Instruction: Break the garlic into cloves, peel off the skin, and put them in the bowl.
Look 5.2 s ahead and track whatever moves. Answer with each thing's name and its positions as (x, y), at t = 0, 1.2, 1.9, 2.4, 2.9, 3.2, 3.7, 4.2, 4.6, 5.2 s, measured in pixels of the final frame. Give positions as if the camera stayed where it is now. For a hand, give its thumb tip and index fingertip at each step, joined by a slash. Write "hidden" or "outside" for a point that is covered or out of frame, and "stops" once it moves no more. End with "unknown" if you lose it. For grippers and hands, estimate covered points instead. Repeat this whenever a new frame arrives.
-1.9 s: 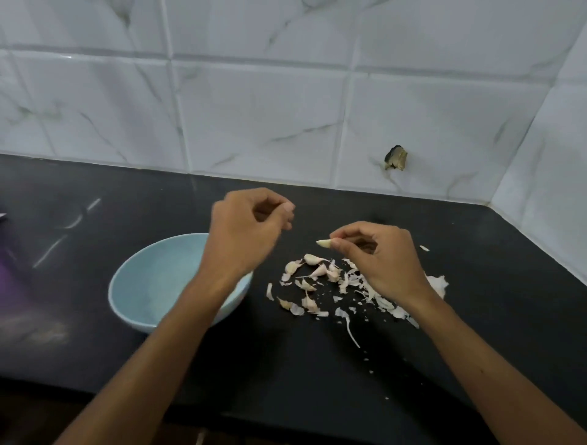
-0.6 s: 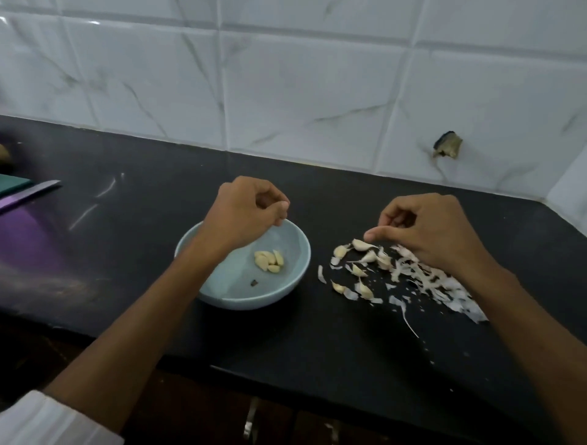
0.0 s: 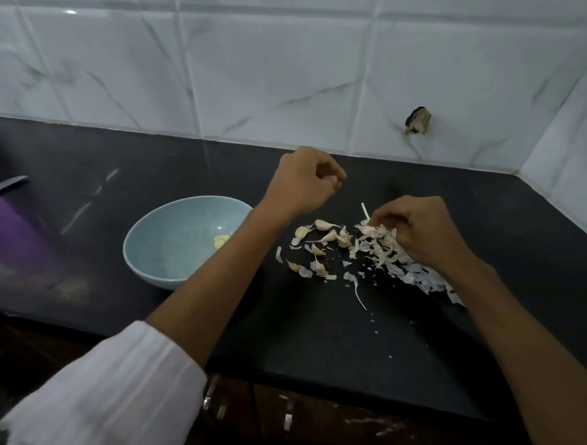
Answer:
garlic clove with a pointed tip: (329, 237) hidden (388, 186) (394, 195) (393, 195) hidden hidden hidden (398, 188) (403, 193)
left hand: (327, 178)/(339, 179) (334, 232)/(332, 214) (380, 190)/(386, 177) (389, 191)/(387, 192) (392, 197)/(391, 202) (373, 178)/(379, 190) (380, 178)/(386, 186) (387, 185)/(391, 190) (390, 182)/(405, 180) (400, 190)/(403, 187)
right hand: (388, 226)/(371, 223) (367, 217)/(379, 229) (409, 207)/(402, 191) (393, 195)/(389, 184) (396, 199)/(395, 189) (390, 253)/(396, 256) (403, 283)/(389, 282) (396, 297)/(381, 295) (402, 186)/(392, 189) (408, 176)/(412, 170)

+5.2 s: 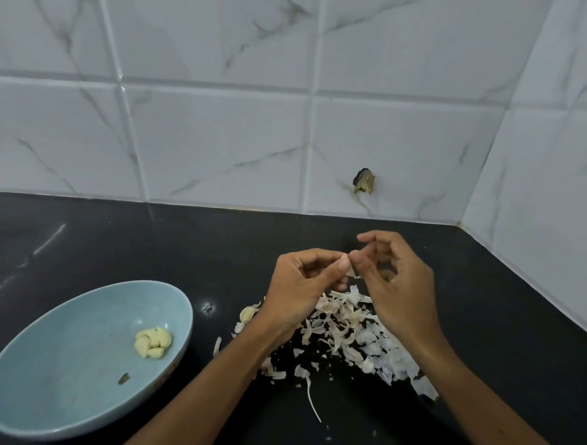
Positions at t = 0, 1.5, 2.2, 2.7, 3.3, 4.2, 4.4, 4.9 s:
garlic clove with a pointed tip: (349, 267) (347, 260) (324, 248) (347, 267) (358, 269) (343, 259) (330, 249) (328, 243)
left hand: (346, 265)/(350, 259) (349, 270)/(351, 261) (318, 245)/(330, 243) (341, 261)/(355, 264) (353, 263)/(366, 263) (340, 253)/(352, 252) (327, 245)/(341, 245) (325, 239)/(331, 236)
right hand: (352, 251)/(356, 243) (356, 262)/(349, 262) (334, 313)/(346, 304) (357, 258)/(356, 242) (369, 255)/(368, 258) (356, 270)/(351, 272) (348, 278)/(343, 281) (343, 306)/(338, 310)

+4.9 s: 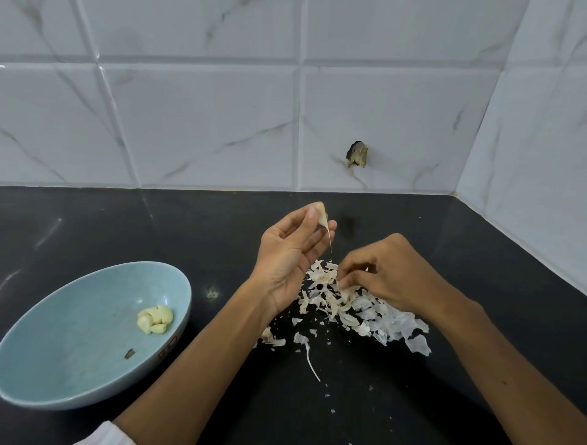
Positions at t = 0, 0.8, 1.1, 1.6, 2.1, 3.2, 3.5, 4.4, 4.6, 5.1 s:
garlic clove with a pointed tip: (321, 215) (350, 230) (352, 235) (346, 229) (344, 226) (341, 236) (325, 219) (335, 228) (342, 234) (344, 240)
left hand: (317, 211)/(324, 207) (353, 239)/(352, 230) (359, 244)/(357, 235) (350, 239)/(349, 230) (345, 234)/(347, 228) (351, 246)/(348, 225) (333, 224)/(327, 204) (332, 236)/(338, 223) (338, 238)/(348, 228) (339, 239)/(352, 235)
right hand: (338, 276)/(334, 279) (351, 225)/(354, 224) (356, 232)/(356, 231) (360, 229)/(353, 235) (348, 225)/(351, 221) (355, 234)/(352, 241) (353, 243)/(349, 248) (354, 232)/(354, 224) (353, 233)/(349, 220) (358, 233)/(357, 237)

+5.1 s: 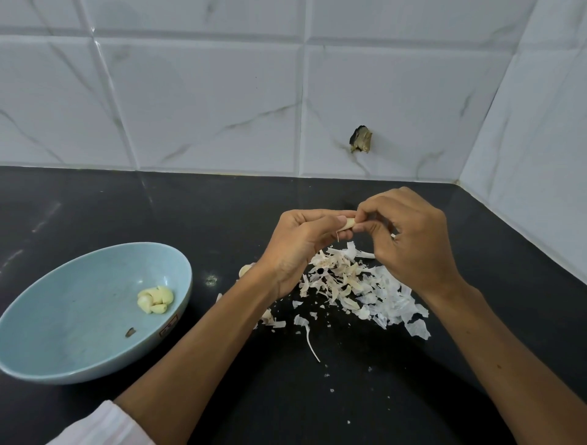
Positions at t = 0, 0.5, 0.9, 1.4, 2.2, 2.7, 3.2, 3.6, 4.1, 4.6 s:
garlic clove with a pointed tip: (347, 224) (341, 223) (336, 214) (314, 197) (347, 213) (351, 215) (344, 213) (320, 197) (325, 197) (341, 208)
left hand: (342, 223)/(355, 219) (332, 224)/(348, 217) (330, 219)/(338, 206) (311, 204)/(312, 189) (337, 216)/(352, 209) (339, 213)/(357, 211) (339, 215)/(348, 208) (317, 199)/(324, 191) (315, 196)/(327, 193) (331, 206)/(345, 205)
right hand: (361, 218)/(360, 221) (360, 221)/(354, 222) (355, 227)/(354, 229) (338, 268)/(340, 265) (361, 206)/(359, 201) (362, 202)/(363, 207) (357, 216)/(354, 219) (337, 239)/(332, 245) (326, 244)/(339, 255) (347, 217)/(353, 200)

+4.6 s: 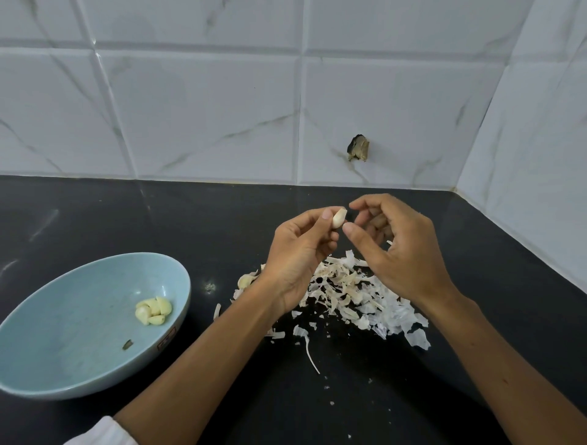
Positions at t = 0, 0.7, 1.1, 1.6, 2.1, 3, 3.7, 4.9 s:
garlic clove with a pointed tip: (339, 217) (345, 225) (347, 223) (347, 226) (322, 208) (343, 218) (349, 221) (351, 221)
left hand: (329, 216)/(343, 214) (337, 222)/(347, 220) (341, 222)/(352, 219) (343, 223)/(349, 220) (315, 205)/(325, 207) (337, 220)/(342, 210) (346, 223)/(348, 216) (350, 224)/(347, 218)
right hand: (345, 226)/(351, 209) (351, 220)/(352, 215) (355, 217)/(353, 222) (352, 229)/(353, 229) (324, 259)/(326, 259) (352, 218)/(351, 203) (353, 219)/(357, 220) (362, 226)/(357, 229)

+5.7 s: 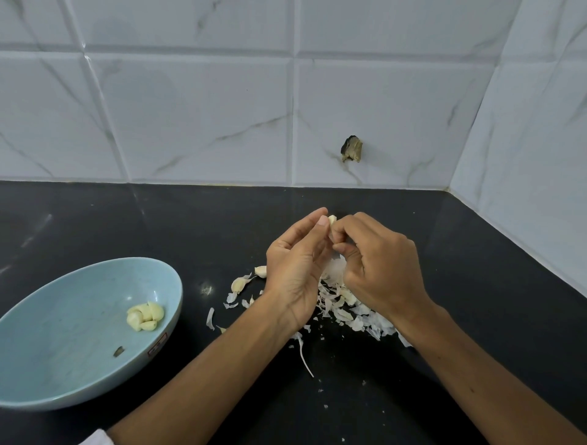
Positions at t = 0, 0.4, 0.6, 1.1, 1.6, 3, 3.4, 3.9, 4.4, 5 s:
garlic clove with a pointed tip: (332, 222) (312, 213) (300, 209) (303, 207) (329, 219) (356, 231) (345, 217) (339, 213) (336, 216) (338, 227)
left hand: (328, 223)/(329, 213) (308, 212)/(315, 205) (294, 206)/(303, 199) (295, 202)/(299, 202) (321, 213)/(316, 225) (346, 231)/(349, 222) (345, 226)/(333, 203) (339, 225)/(324, 195) (339, 230)/(321, 195) (345, 239)/(330, 208)
right hand: (346, 239)/(339, 245) (338, 250)/(333, 256) (340, 248)/(335, 255) (332, 252)/(335, 252) (335, 225)/(340, 210) (365, 217)/(362, 225) (352, 223)/(357, 217) (368, 222)/(357, 210) (351, 266)/(344, 230) (347, 219)/(338, 216)

